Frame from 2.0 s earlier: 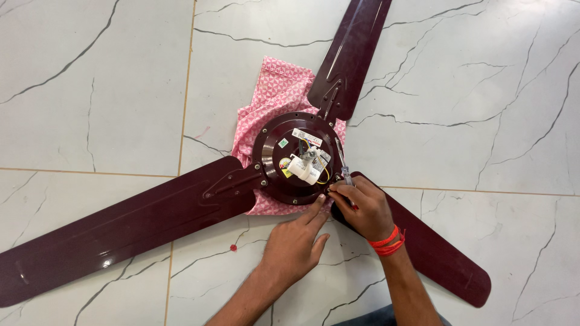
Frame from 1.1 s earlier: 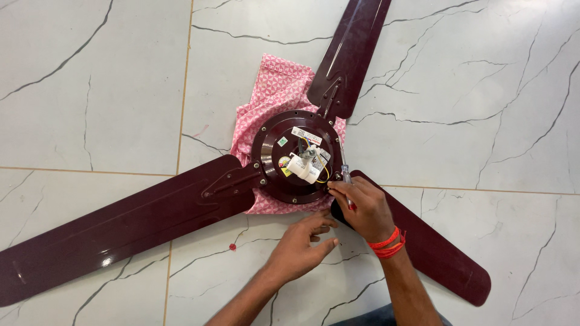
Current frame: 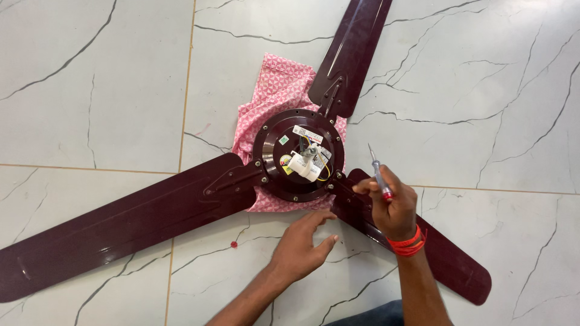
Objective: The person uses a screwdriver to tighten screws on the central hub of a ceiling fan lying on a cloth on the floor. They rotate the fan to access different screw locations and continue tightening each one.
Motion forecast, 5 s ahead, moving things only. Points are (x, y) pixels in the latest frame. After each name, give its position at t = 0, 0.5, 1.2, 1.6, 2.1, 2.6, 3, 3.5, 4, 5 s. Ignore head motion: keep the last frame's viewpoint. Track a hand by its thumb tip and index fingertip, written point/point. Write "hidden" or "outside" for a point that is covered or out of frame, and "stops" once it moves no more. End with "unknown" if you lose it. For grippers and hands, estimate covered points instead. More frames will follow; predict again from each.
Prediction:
screwdriver with red cap: (379, 175) (361, 180) (347, 180) (346, 182) (344, 183) (342, 183) (340, 182) (344, 180) (341, 186) (356, 184)
left hand: (334, 239)/(333, 218) (302, 239)/(297, 209) (295, 227)/(287, 195) stops
right hand: (370, 183)/(374, 167) (352, 181)/(356, 174) (337, 184)/(348, 171) (335, 186)/(348, 172) (334, 185)/(348, 169) (331, 188)/(351, 169) (331, 185)/(348, 171) (336, 183)/(354, 164) (329, 185)/(349, 173) (349, 178)/(352, 177)

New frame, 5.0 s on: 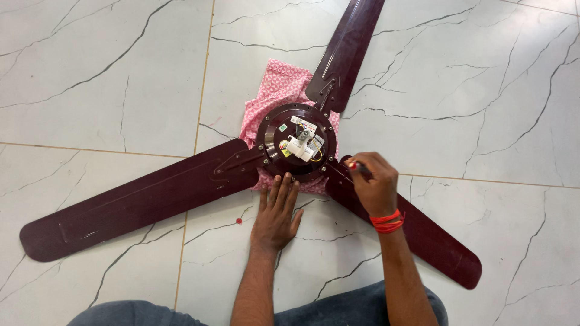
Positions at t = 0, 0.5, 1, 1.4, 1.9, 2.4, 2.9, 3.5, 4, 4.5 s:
screwdriver with red cap: (355, 168) (330, 176) (349, 166) (339, 163) (341, 162) (376, 153) (358, 157) (357, 155) (356, 156) (345, 154)
right hand: (349, 162)/(352, 161) (326, 175)/(325, 167) (341, 162)/(344, 157) (334, 162)/(335, 153) (334, 161)/(334, 153) (365, 155)/(370, 156) (351, 157)/(357, 156) (351, 156)/(358, 145) (349, 158)/(358, 143) (348, 158)/(351, 138)

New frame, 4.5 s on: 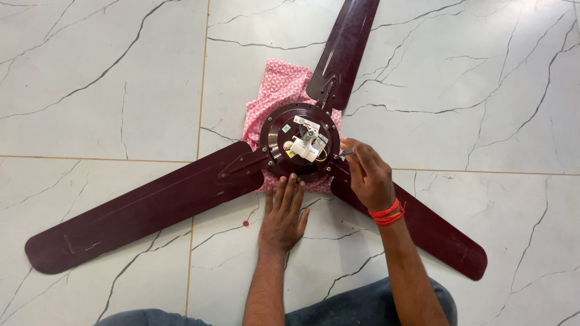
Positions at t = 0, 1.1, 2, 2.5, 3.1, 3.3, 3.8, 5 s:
right hand: (350, 156)/(353, 136) (347, 149)/(359, 137) (354, 149)/(363, 141) (355, 154)/(365, 138) (343, 163)/(352, 151) (338, 164)/(351, 151) (344, 166)/(350, 155) (346, 168)/(354, 146)

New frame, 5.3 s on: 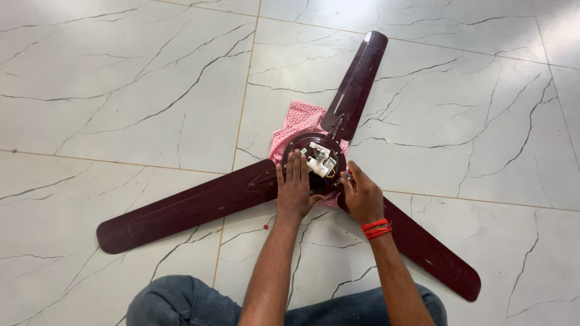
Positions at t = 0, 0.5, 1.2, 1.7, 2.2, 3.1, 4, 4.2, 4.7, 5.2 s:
screwdriver with red cap: (349, 175) (364, 173) (358, 147) (365, 140) stops
left hand: (322, 198)/(300, 154) (316, 193)/(298, 148) (315, 194)/(296, 150) (319, 196)/(298, 148) (311, 159)/(297, 138) (322, 132)/(320, 132) (332, 139)/(323, 135) (331, 138)/(323, 137) (334, 130)/(327, 133) (325, 126)/(321, 128)
right hand: (342, 179)/(349, 161) (353, 172)/(358, 171) (356, 148)/(357, 150) (364, 139)/(366, 143) stops

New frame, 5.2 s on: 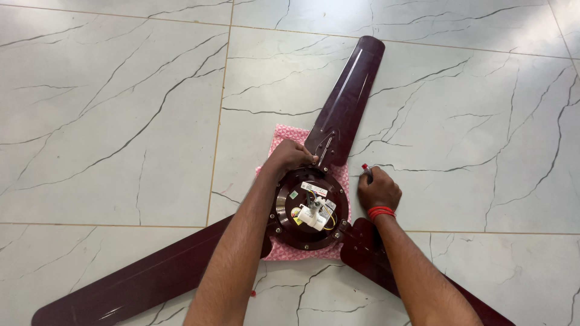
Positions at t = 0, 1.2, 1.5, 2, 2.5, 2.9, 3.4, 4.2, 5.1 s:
screwdriver with red cap: (368, 173) (370, 169) (348, 161) (344, 150) (342, 153) (339, 153) (334, 157) (355, 149) (339, 145)
maroon fan blade: (345, 102) (338, 108) (338, 108) (335, 101) (327, 99) (326, 99) (305, 94) stops
left hand: (317, 160)/(312, 161) (295, 173)/(299, 162) stops
right hand: (368, 173)/(370, 179) (357, 165)/(355, 173) (335, 158)/(340, 167) (331, 154)/(334, 150) (330, 157)/(331, 153) (326, 161)/(327, 156) (328, 169)/(319, 157) (342, 156)/(341, 149) (327, 148)/(328, 154)

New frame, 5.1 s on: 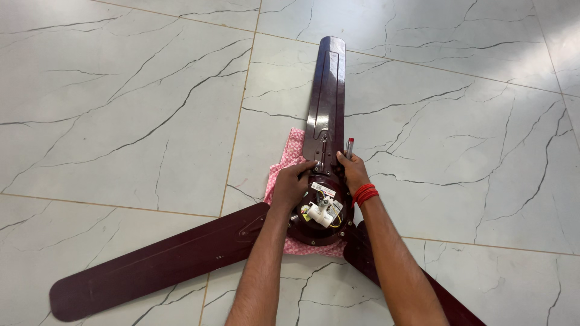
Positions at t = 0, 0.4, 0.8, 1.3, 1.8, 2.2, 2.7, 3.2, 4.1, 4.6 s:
screwdriver with red cap: (349, 150) (350, 151) (350, 152) (349, 151) (349, 150) (350, 150) (363, 152) (358, 148) (336, 145) (336, 154)
right hand: (338, 153)/(338, 158) (339, 153)/(336, 157) (339, 153)/(335, 158) (338, 152)/(336, 158) (338, 152)/(336, 160) (341, 151)/(338, 157) (355, 152)/(355, 147) (345, 154)/(346, 149) (333, 146)/(332, 139) (327, 158)/(329, 152)

